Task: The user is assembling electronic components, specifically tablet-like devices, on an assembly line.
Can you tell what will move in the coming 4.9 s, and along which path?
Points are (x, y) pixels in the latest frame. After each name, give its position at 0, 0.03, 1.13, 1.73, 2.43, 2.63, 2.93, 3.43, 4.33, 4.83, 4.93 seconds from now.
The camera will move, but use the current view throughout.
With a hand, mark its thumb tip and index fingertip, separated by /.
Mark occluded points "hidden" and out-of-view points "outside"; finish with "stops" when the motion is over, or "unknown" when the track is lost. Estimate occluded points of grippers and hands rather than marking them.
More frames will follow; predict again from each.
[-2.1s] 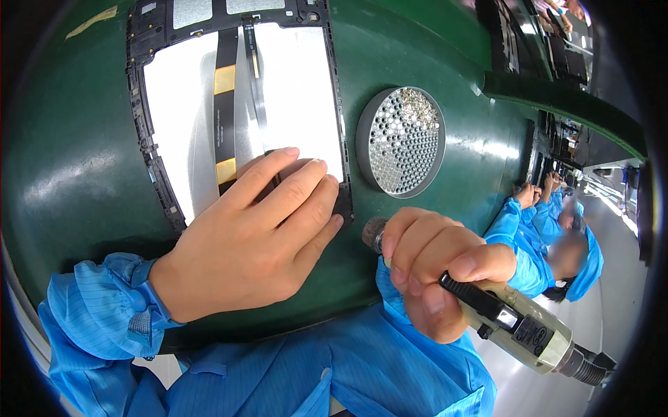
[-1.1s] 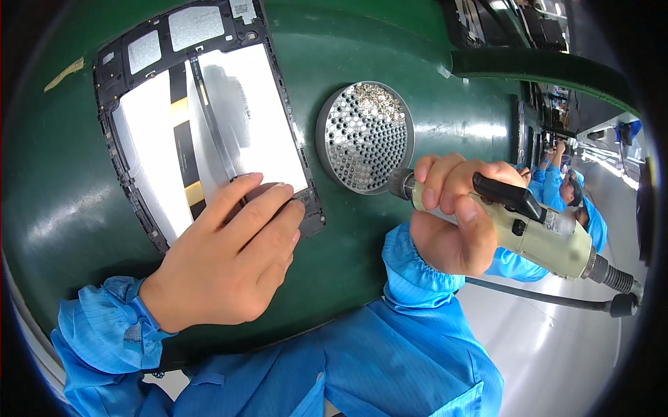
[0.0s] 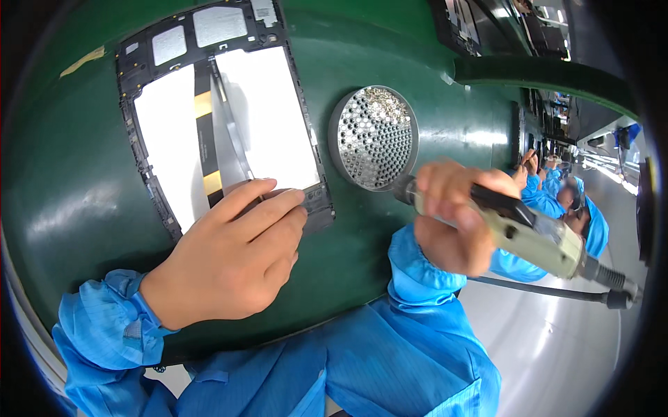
pale green electric screwdriver: (511, 229) (515, 235) (441, 352) (539, 227) (519, 195) (520, 196) (523, 196) (505, 188) (496, 179) (515, 193) (516, 190)
open tablet chassis with silver panel: (221, 123) (222, 123) (196, 152) (219, 140) (245, 130) (244, 129) (238, 107) outside hidden hidden hidden
open tablet chassis with silver panel: (459, 23) (459, 23) (459, 23) (459, 23) (459, 23) (459, 23) (459, 23) (459, 23) outside (264, 173) (241, 174)
left hand: (277, 258)/(285, 239) (276, 258)/(287, 236) (279, 251)/(281, 236) (280, 241)/(290, 228) (267, 240)/(277, 233) (258, 246)/(273, 233) (249, 237)/(271, 217) outside outside (155, 259)/(152, 240) (171, 258)/(177, 233)
right hand: (470, 224)/(503, 175) (480, 231)/(513, 179) (347, 311)/(378, 279) (495, 202)/(522, 172) (484, 175)/(497, 150) (483, 175)/(497, 152) (488, 173)/(502, 156) (470, 168)/(490, 154) (472, 163)/(490, 149) (481, 172)/(500, 155) (485, 169)/(501, 152)

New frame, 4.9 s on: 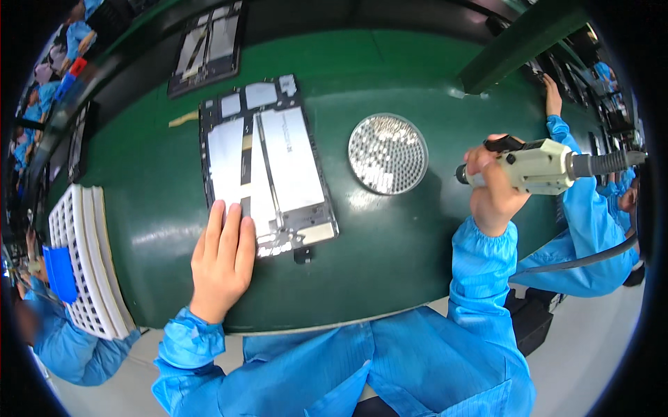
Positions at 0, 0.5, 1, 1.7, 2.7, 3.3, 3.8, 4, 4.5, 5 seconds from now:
pale green electric screwdriver: (527, 169) (525, 166) (522, 167) (523, 171) (528, 169) (472, 146) (461, 139) (456, 137) (478, 166) (412, 230)
open tablet chassis with silver panel: (265, 167) (265, 178) (268, 173) (269, 171) (261, 182) (280, 172) (284, 165) (285, 162) (283, 160) (285, 167)
left hand: (240, 240)/(245, 218) (295, 269)/(302, 258) (307, 247)/(317, 235) (308, 248)/(316, 227) (277, 278)/(307, 264) (320, 265)/(342, 252) unknown
right hand: (485, 157)/(498, 137) (482, 156)/(491, 132) (480, 155)/(488, 135) (485, 160)/(491, 136) (479, 160)/(490, 138) (424, 149)/(439, 109) unknown

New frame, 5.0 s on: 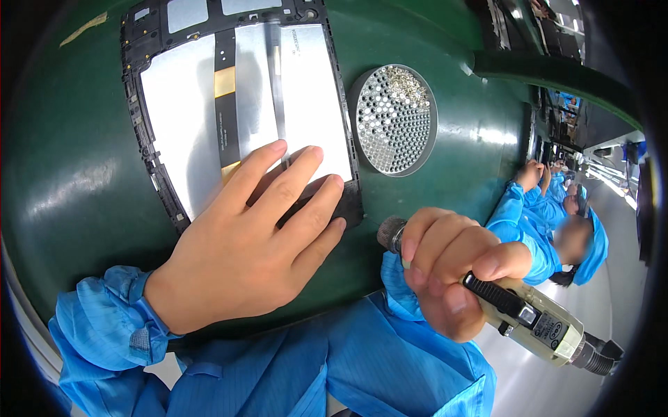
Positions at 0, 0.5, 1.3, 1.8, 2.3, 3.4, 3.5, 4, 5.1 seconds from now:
pale green electric screwdriver: (517, 311) (510, 318) (544, 167) (542, 158) (570, 265) (487, 355) (496, 347) (542, 278) (550, 190)
open tablet chassis with silver panel: (240, 109) (239, 110) (242, 94) (239, 90) (235, 97) (228, 110) (227, 113) (228, 111) (250, 93)
left hand: (307, 252)/(324, 225) (307, 252)/(324, 225) (304, 244)/(325, 227) (306, 247)/(325, 229) (299, 253)/(306, 238) (296, 257)/(302, 243) (299, 256)/(306, 241) (303, 249)/(306, 238) (270, 260)/(291, 229)
right hand: (451, 298)/(494, 263) (438, 302)/(479, 265) (496, 133)/(514, 95) (488, 124)/(508, 88) (537, 248)/(582, 189) (388, 326)/(438, 313) (398, 324)/(453, 305) (496, 262)/(539, 220) (525, 156)/(538, 140)

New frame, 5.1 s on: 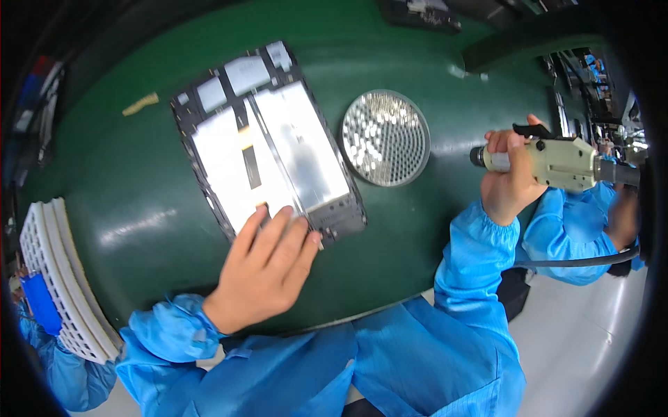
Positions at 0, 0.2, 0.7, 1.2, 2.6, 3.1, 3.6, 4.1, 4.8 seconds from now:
pale green electric screwdriver: (553, 164) (538, 161) (521, 151) (528, 142) (546, 213) (510, 193) (502, 174) (504, 168) (507, 158)
open tablet chassis with silver panel: (266, 146) (248, 92) (206, 1) (88, 73) stops
left hand: (299, 263)/(310, 236) (265, 190)/(276, 163) (228, 54)/(224, 29) (130, 210)/(110, 37) (123, 312)/(77, 268) (126, 400)/(58, 360) unknown
right hand: (513, 137)/(527, 117) (509, 142)/(525, 121) (486, 138)/(504, 117) (493, 130)/(502, 107) (485, 176)/(509, 130) (444, 161)/(477, 120) (448, 153)/(473, 124) (460, 150)/(480, 118) (463, 145)/(480, 115)

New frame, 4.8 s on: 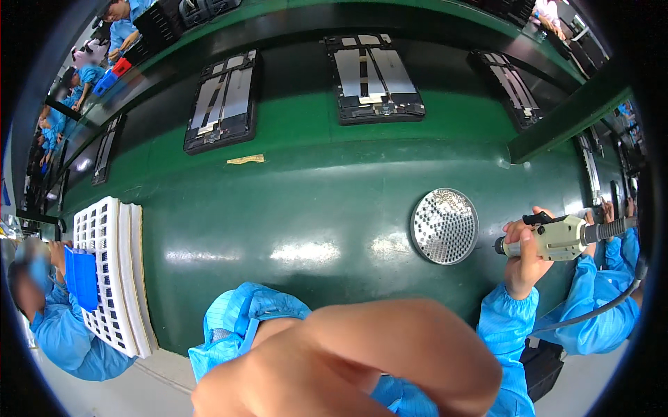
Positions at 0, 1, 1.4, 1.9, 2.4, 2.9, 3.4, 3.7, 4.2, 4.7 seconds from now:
pale green electric screwdriver: (553, 239) (562, 217) (564, 218) (569, 211) (568, 236) (564, 237) (566, 236) (567, 247) (547, 254) (543, 253)
open tablet chassis with silver panel: (373, 78) (384, 62) (394, 200) (391, 259) (388, 244) (381, 243) (382, 241) (381, 232) (381, 226) (381, 227)
left hand: (432, 296)/(456, 285) (360, 96)/(371, 76) (335, 266)/(344, 247) (394, 338)/(406, 312) (411, 326)/(419, 314) (413, 324)/(416, 304) (407, 326)/(423, 309) (401, 320)/(420, 309) (416, 317)/(433, 307) (418, 314)/(433, 304)
right hand: (523, 231)/(536, 206) (536, 216)/(545, 191) (533, 217)/(542, 192) (539, 210)/(542, 184) (536, 235)/(535, 201) (532, 237)/(536, 202) (535, 237)/(539, 201) (544, 249)/(550, 203) (515, 255)/(526, 228) (508, 253)/(520, 228)

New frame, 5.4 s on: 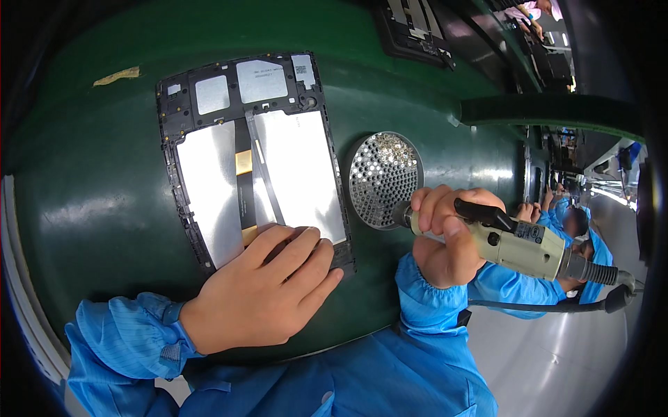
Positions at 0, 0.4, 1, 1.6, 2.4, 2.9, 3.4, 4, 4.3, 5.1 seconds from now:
pale green electric screwdriver: (504, 240) (505, 240) (523, 292) (480, 338) (497, 317) (506, 248) (500, 250) (457, 371) (451, 368) (514, 295)
left hand: (313, 286)/(331, 272) (312, 287)/(330, 273) (310, 286)/(328, 270) (313, 289)/(326, 271) (314, 288)/(327, 272) (312, 285)/(332, 268) (308, 282)/(321, 273) (296, 309)/(295, 298) (299, 304)/(300, 293) (299, 297)/(304, 292)
right hand: (449, 224)/(475, 191) (450, 226)/(477, 193) (489, 284)/(522, 242) (404, 324)/(436, 304) (432, 309)/(467, 281) (452, 235)/(477, 199) (442, 236)/(469, 201) (368, 356)/(408, 339) (358, 351)/(390, 335) (474, 285)/(505, 253)

